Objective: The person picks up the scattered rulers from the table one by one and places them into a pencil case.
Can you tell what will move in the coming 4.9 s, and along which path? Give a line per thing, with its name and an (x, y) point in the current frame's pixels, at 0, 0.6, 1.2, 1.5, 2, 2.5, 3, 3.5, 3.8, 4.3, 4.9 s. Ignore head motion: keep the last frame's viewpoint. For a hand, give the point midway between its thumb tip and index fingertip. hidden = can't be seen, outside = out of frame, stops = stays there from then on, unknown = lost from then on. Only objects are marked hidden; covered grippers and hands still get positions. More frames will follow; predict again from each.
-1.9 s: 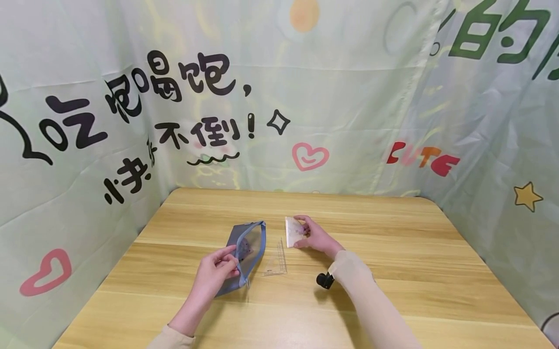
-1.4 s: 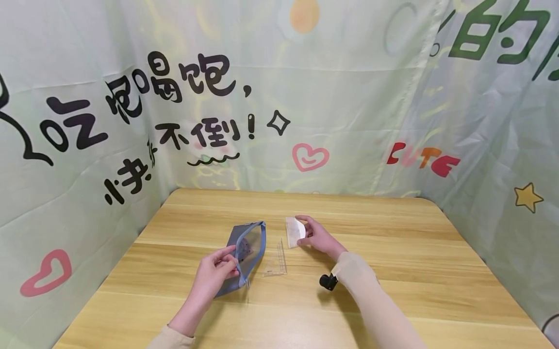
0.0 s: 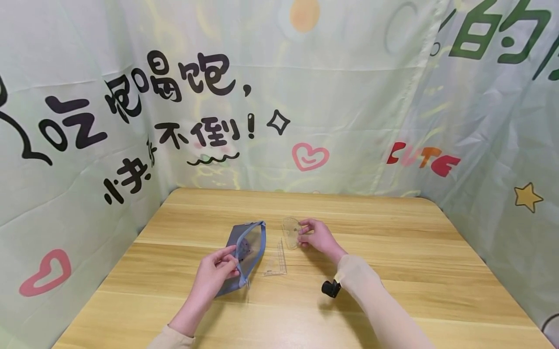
clear plastic protractor: (292, 232) (288, 233) (285, 234) (282, 235) (278, 237) (272, 238) (261, 239) (253, 240) (251, 241) (247, 242) hidden
right hand: (303, 233) (301, 232) (297, 233) (295, 233) (292, 237) (285, 238) (273, 238) (264, 239) stops

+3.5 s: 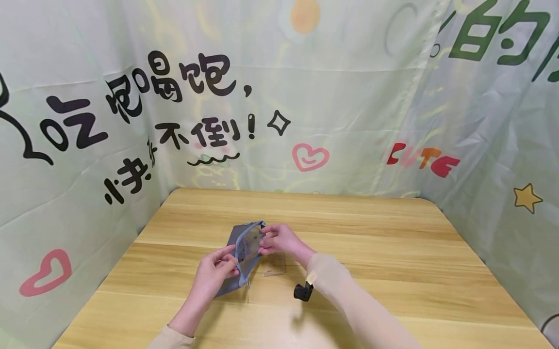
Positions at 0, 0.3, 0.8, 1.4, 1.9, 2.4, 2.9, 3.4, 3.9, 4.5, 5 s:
right hand: (264, 239) (263, 238) (259, 241) (261, 240) (270, 239) (276, 239) (278, 240) (280, 240) (280, 245) (281, 250) (280, 252)

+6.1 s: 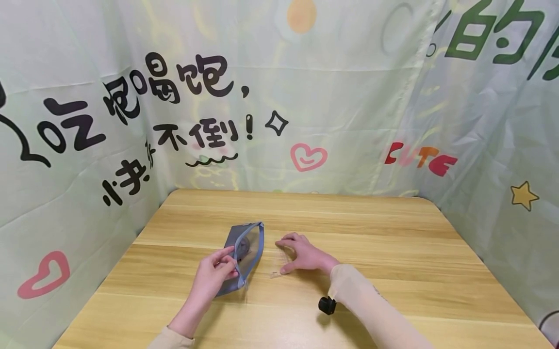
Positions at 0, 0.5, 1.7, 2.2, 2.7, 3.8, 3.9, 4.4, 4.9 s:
clear triangle ruler: (280, 264) (285, 262) (293, 257) stops
right hand: (282, 257) (288, 257) (297, 251) (297, 257) (299, 258) (305, 261) stops

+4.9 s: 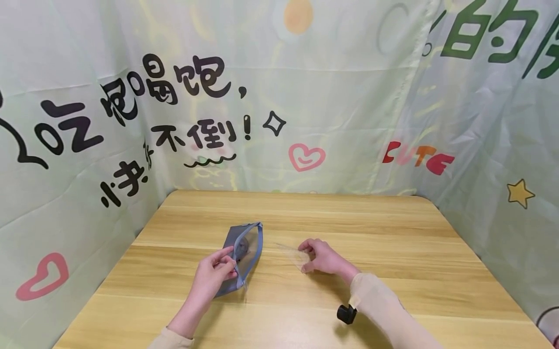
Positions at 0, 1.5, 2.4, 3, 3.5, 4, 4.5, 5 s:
clear triangle ruler: (295, 254) (293, 247) (287, 245) (275, 243) (263, 243) (256, 244) (250, 245) (247, 247)
right hand: (305, 262) (308, 247) (300, 246) (288, 244) (277, 242) (270, 242) (263, 242) (260, 243)

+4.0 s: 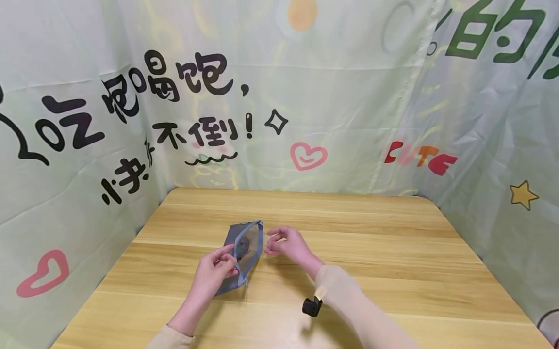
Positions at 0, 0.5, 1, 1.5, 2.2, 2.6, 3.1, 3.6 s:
clear triangle ruler: (257, 243) (251, 244) (248, 245) (245, 247) hidden hidden hidden hidden
left hand: (239, 255) (239, 255) (238, 255) (239, 255) (239, 255) (241, 255) (250, 258) (254, 264)
right hand: (272, 241) (265, 241) (261, 242) (258, 246) (262, 245) (267, 243) (286, 241) (304, 248)

